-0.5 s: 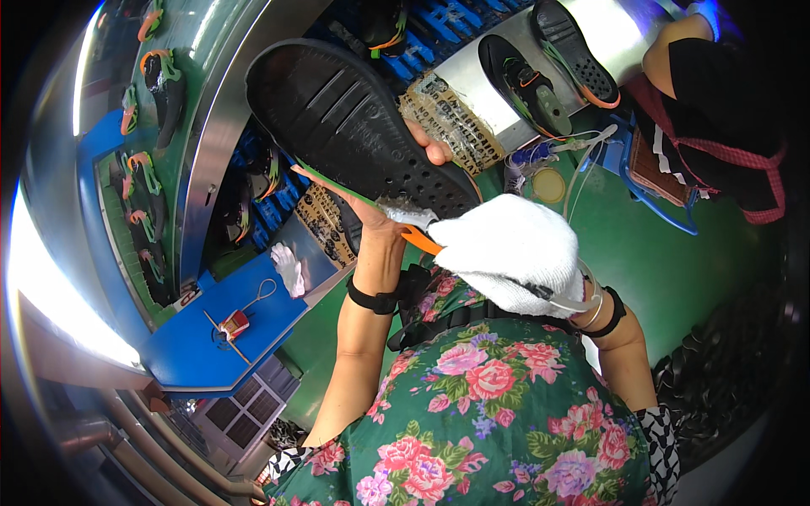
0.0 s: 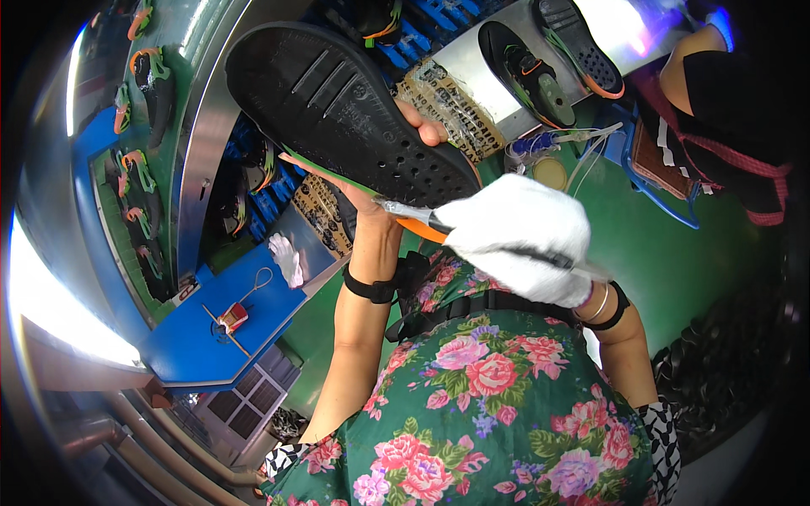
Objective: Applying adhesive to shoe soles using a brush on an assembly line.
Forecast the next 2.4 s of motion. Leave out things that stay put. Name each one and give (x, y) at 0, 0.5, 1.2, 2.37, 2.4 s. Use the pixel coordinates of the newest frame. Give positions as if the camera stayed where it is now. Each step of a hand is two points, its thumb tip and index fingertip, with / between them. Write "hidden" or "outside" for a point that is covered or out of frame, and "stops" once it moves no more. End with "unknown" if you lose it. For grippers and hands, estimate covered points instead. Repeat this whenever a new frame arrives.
black shoe sole with green and orange trim: (346, 119) (329, 125) (321, 125) stops
glue brush with black handle: (437, 220) (450, 215) (457, 219) (428, 247) (432, 249)
left hand: (287, 162)/(403, 112) (294, 171)/(382, 109) (281, 177)/(399, 119) (273, 173)/(394, 118) (269, 170)/(393, 114)
right hand: (471, 251)/(457, 231) (482, 239)/(482, 233) (491, 251)/(487, 240) (472, 295)/(455, 294) (474, 298)/(456, 298)

